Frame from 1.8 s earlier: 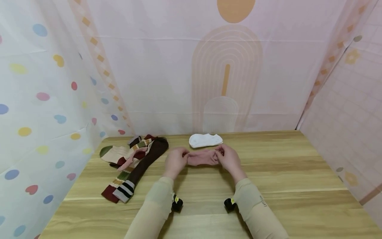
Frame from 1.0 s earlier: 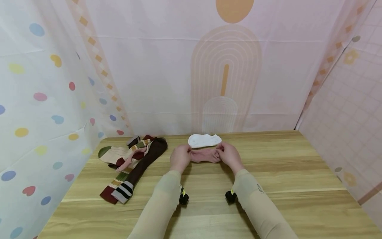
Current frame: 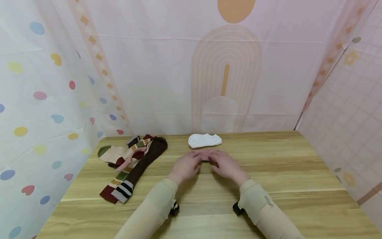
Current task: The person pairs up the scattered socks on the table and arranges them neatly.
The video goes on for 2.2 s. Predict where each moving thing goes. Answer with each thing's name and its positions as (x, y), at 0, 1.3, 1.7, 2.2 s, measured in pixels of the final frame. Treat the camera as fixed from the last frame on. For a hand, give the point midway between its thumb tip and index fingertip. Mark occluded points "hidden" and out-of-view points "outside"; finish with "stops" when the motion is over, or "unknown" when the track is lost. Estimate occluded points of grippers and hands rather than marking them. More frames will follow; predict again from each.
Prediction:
left hand: (192, 162) (190, 162) (177, 156) (164, 155)
right hand: (201, 160) (200, 160) (199, 154) (195, 154)

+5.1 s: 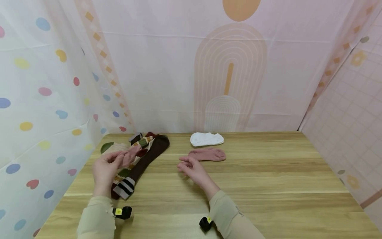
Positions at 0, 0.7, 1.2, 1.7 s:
pink ankle sock: (131, 155) (136, 159) (140, 161) (153, 164)
left hand: (115, 152) (128, 153) (132, 153) (140, 157)

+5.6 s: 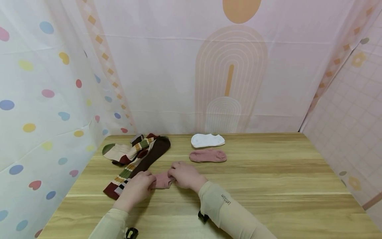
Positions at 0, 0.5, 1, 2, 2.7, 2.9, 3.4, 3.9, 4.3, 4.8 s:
pink ankle sock: (161, 181) (161, 181) (161, 179) (163, 177) (172, 176) (175, 175) (185, 172) (196, 167) (203, 160) (207, 152)
left hand: (143, 185) (144, 183) (144, 179) (144, 179) (154, 174) (157, 171) (165, 167) (175, 161) (181, 155) (184, 146)
right hand: (163, 178) (164, 176) (165, 175) (169, 172) (180, 167) (183, 166) (190, 162) (200, 159) (207, 153) (211, 147)

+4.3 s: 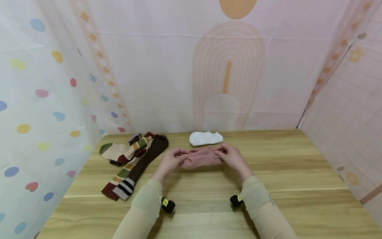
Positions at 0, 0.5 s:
pink ankle sock: (201, 158) (206, 150)
left hand: (180, 154) (183, 145)

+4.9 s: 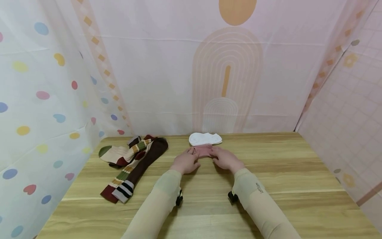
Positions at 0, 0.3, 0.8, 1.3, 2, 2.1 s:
left hand: (191, 158) (191, 157) (191, 157) (191, 157) (174, 156) (170, 156)

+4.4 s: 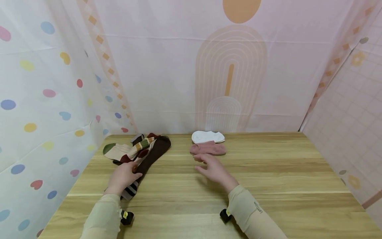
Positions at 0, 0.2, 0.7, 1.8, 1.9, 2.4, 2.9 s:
long brown sock with gray striped cuff: (144, 165) (145, 165) (149, 166) (168, 169) stops
left hand: (132, 173) (133, 172) (140, 169) (160, 174) (158, 173) (151, 161) (150, 152)
right hand: (186, 162) (185, 163) (184, 163) (186, 163) (186, 164) (180, 170) (172, 182)

